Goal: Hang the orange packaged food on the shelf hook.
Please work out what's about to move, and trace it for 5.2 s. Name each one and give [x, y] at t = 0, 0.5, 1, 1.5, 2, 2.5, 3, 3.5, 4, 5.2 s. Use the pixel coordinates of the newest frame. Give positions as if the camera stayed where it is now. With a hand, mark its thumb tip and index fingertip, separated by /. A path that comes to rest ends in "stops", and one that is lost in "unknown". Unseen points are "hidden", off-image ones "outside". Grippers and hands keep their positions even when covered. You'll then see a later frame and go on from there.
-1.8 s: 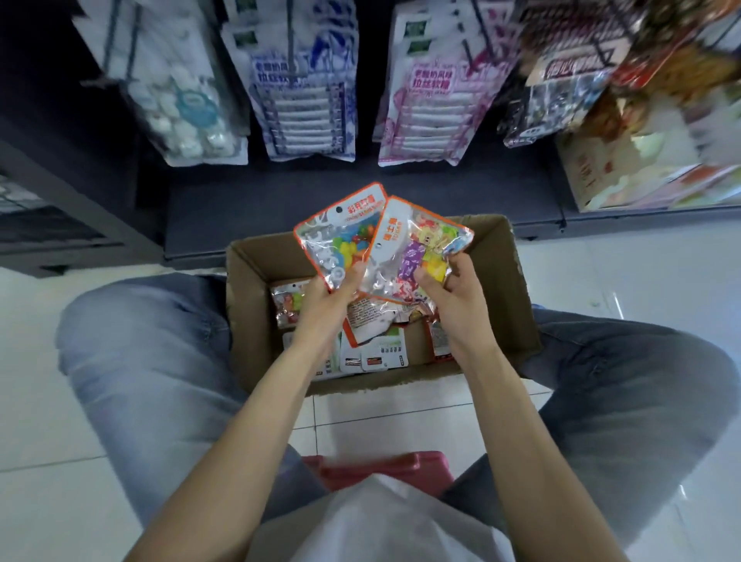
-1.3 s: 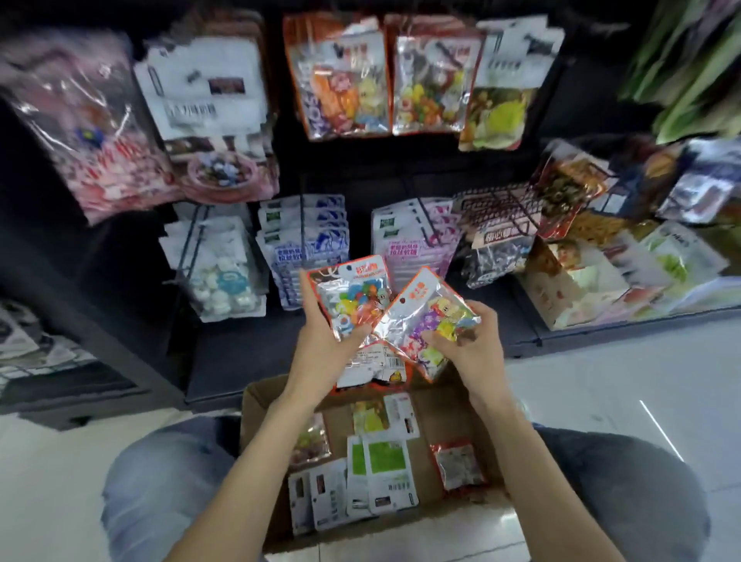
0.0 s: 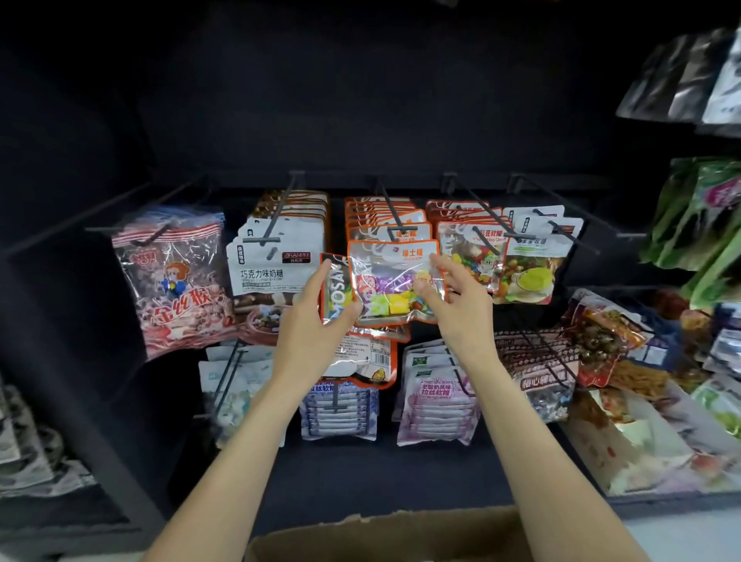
orange packet of purple and yellow candies: [394, 279] [397, 273] [393, 276] [382, 261] stops
orange packet of jelly beans: [338, 290] [334, 284] [334, 287] [325, 344] [472, 344] [523, 285] [505, 274] [524, 258] stops
orange packet of jelly beans: [364, 357] [366, 351] [368, 351] [315, 397] [410, 393] [446, 340] [429, 346] [425, 321] [428, 312] [478, 281]
left hand: [362, 299]/[328, 252] [361, 297]/[323, 246] [361, 292]/[321, 252] [311, 351]/[276, 287] [438, 365]/[418, 295] [484, 309]/[469, 245] [465, 317]/[461, 265] [450, 307]/[436, 258] [448, 316]/[430, 301] [496, 302]/[480, 248]
right hand: [416, 277]/[428, 252] [424, 273]/[433, 245] [415, 270]/[424, 247] [417, 281]/[426, 261] [467, 331]/[499, 284] [512, 282]/[524, 246] [504, 268]/[513, 237] [497, 309]/[505, 291] [488, 340]/[479, 327] [514, 307]/[535, 270]

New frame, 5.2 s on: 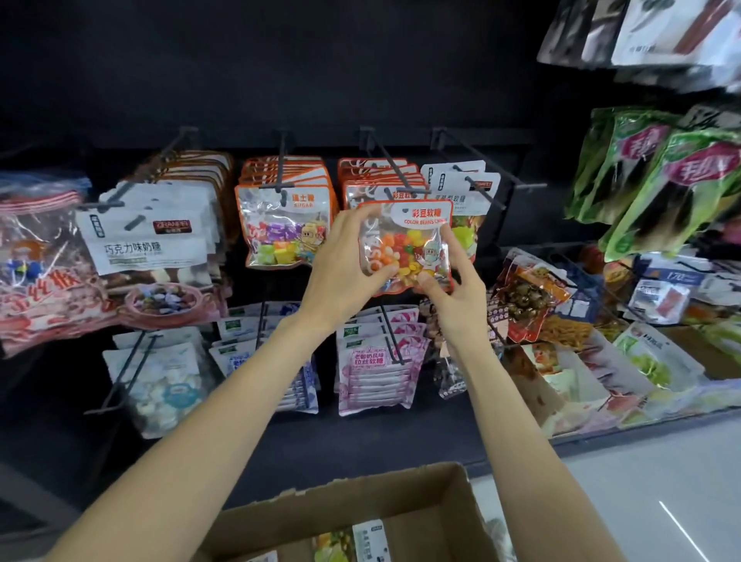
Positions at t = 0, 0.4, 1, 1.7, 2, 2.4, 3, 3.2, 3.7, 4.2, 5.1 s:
orange packet of jelly beans: [405, 246] [402, 252] [391, 232] [392, 214] stops
orange packet of jelly beans: hidden hidden hidden outside outside outside outside outside outside outside [355, 483]
orange packet of green and orange candies: outside outside outside outside outside outside outside outside outside outside [347, 406]
left hand: [398, 265]/[379, 207] [397, 270]/[379, 215] [374, 239]/[371, 186] [363, 292]/[367, 270] [358, 437]/[364, 427] [330, 485]/[332, 460] [316, 513]/[326, 480] [288, 555]/[303, 525] outside/[160, 545] outside/[169, 554] [300, 425]/[310, 436]
right hand: [420, 270]/[441, 228] [419, 279]/[433, 233] [399, 256]/[418, 224] [398, 304]/[404, 279] [415, 462]/[405, 454] outside outside outside outside outside [380, 453]/[384, 446]

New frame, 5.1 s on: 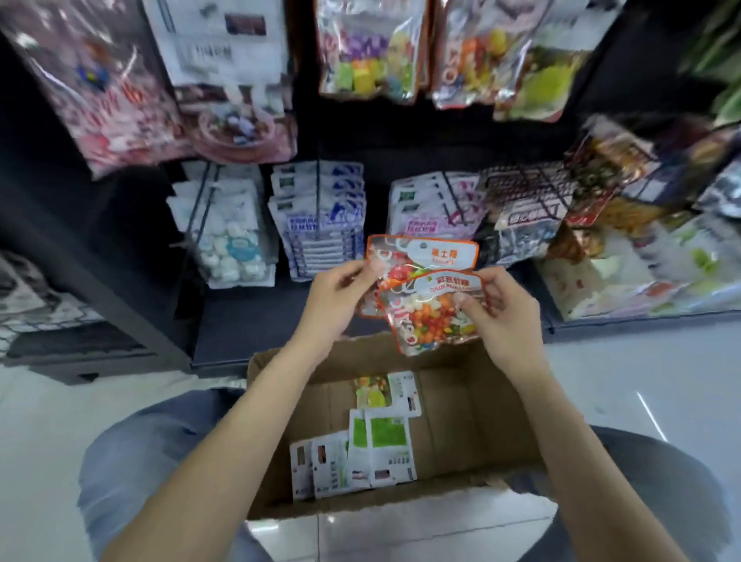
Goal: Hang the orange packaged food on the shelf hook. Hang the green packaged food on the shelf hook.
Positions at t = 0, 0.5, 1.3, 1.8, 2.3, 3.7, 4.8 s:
orange packet of jelly beans: [434, 312] [431, 117] [406, 97] [414, 102] [462, 110] [497, 60] [497, 60]
orange packet of green and orange candies: [411, 262] [385, 50] [369, 34] [369, 39] [373, 44] [383, 50] [383, 50]
left hand: [383, 261]/[391, 273] [348, 41]/[355, 34] [354, 35]/outside [355, 37]/outside [347, 45]/outside [412, 206]/[425, 195] [245, 407]/[251, 386]
right hand: [455, 292]/[464, 282] [452, 96]/[466, 19] [428, 74]/[431, 5] [432, 75]/[432, 10] [508, 75]/[503, 53] [484, 207]/[484, 177] [397, 438]/[374, 442]

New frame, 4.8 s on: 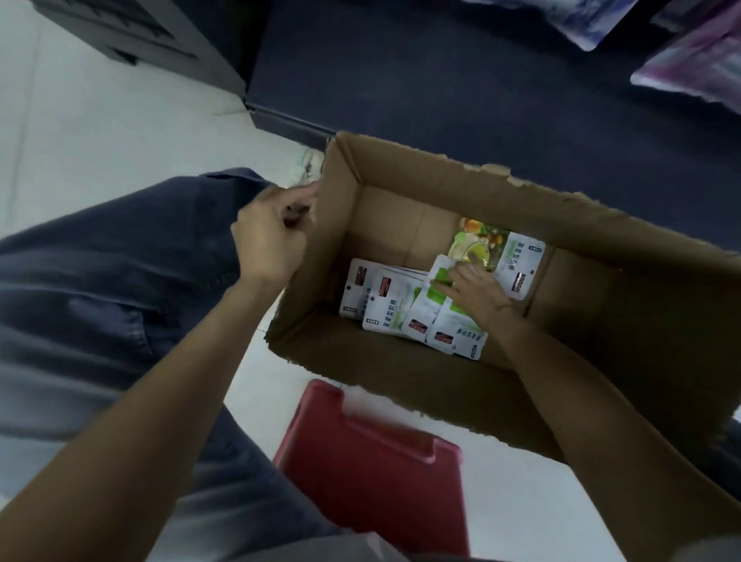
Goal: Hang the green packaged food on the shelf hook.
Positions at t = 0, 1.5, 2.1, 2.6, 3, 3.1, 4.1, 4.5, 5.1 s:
green and white candy pouch: [461, 324] [459, 272] hidden hidden hidden hidden hidden hidden hidden
green and white candy pouch: hidden hidden [586, 459] outside hidden hidden hidden hidden hidden
left hand: [303, 213]/[319, 184] [301, 210]/[320, 194] outside unknown
right hand: [481, 310]/[450, 296] [472, 274]/[491, 249] outside unknown

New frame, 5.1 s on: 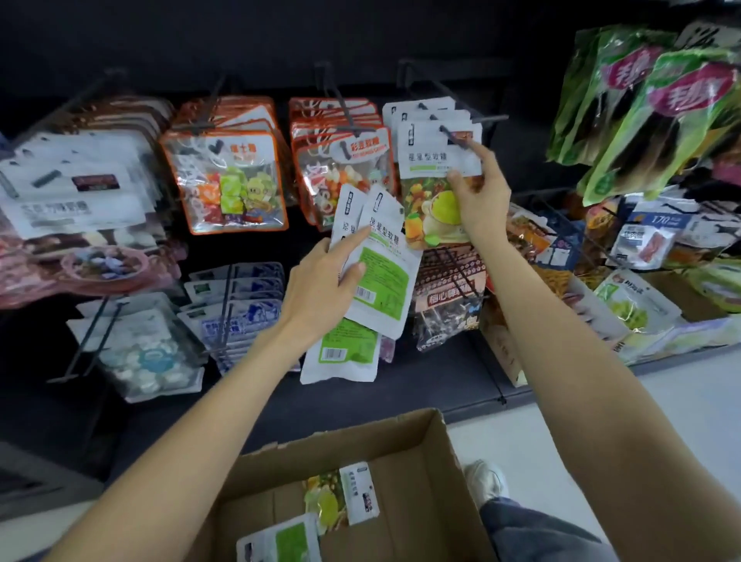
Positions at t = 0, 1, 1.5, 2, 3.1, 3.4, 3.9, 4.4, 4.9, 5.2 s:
green and white candy pouch: [440, 185] [432, 166] [432, 166] [432, 166] hidden hidden hidden hidden hidden hidden
green and white candy pouch: [382, 264] [413, 295] [459, 302] [461, 215] [434, 172] [441, 170] stops
green and white candy pouch: [347, 209] [374, 247] [362, 252] [401, 188] [386, 225] [388, 207] [382, 232] [409, 272] [459, 229] [465, 210]
green and white candy pouch: [344, 342] [369, 381] [366, 350] [414, 308] [376, 318] [400, 310] [434, 294] [455, 344] [473, 322] [476, 297]
left hand: [359, 257]/[368, 217] [402, 320]/[383, 252] [382, 283]/[367, 256] [428, 223]/[417, 207] [386, 248]/[388, 238] [383, 248]/[378, 227] [401, 276]/[388, 247] [397, 261]/[374, 209] [443, 220]/[430, 202] [469, 210]/[442, 145]
right hand: [451, 172]/[464, 144] [383, 295]/[411, 251] [471, 280]/[481, 255] [472, 199]/[514, 164] [450, 164]/[465, 139] [421, 292]/[429, 266] [405, 351]/[419, 288] [453, 312]/[453, 303] [492, 283]/[495, 275] [497, 263]/[495, 253]

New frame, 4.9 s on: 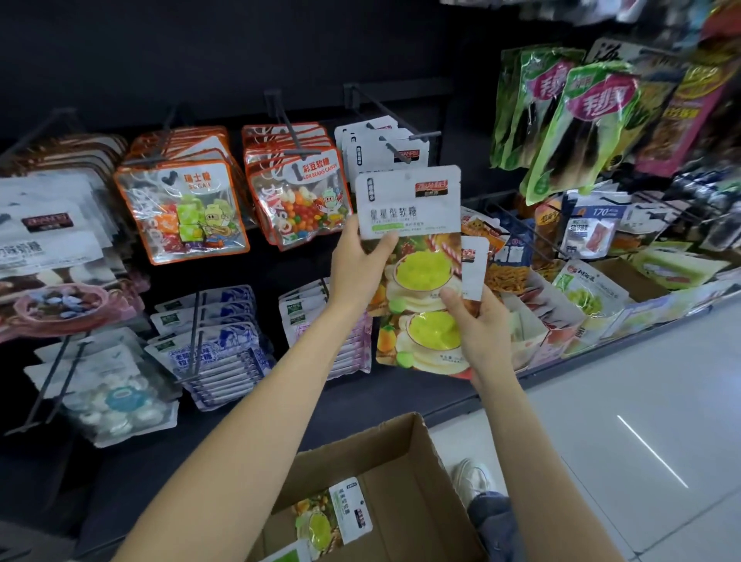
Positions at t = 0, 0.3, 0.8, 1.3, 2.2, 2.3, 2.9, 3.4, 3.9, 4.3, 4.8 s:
green and white candy pouch: [411, 238] [416, 220] [408, 217] [389, 189] [369, 137] hidden hidden hidden hidden hidden hidden
green and white candy pouch: [431, 322] [433, 299] [427, 297] [474, 252] [390, 196] [382, 186] [379, 211] hidden hidden hidden hidden
green and white candy pouch: [289, 554] [289, 554] [289, 554] [289, 554] [289, 554] [289, 554] [289, 554] [289, 554] [180, 532] [225, 509] [241, 531]
left hand: [393, 231]/[380, 216] [417, 220]/[386, 163] [409, 219]/[373, 169] [383, 214]/[370, 153] [383, 222]/[351, 167] [380, 217]/[347, 163] [306, 407]/[311, 388] outside/[138, 537] outside/[138, 550] stops
right hand: [445, 284]/[446, 276] [448, 266]/[446, 257] [447, 260]/[441, 253] [488, 238]/[479, 227] [404, 180]/[412, 143] [401, 176]/[410, 138] [357, 390]/[349, 379] [311, 537]/[298, 516] outside/[263, 547] [319, 529]/[314, 520] [324, 560]/[313, 540]

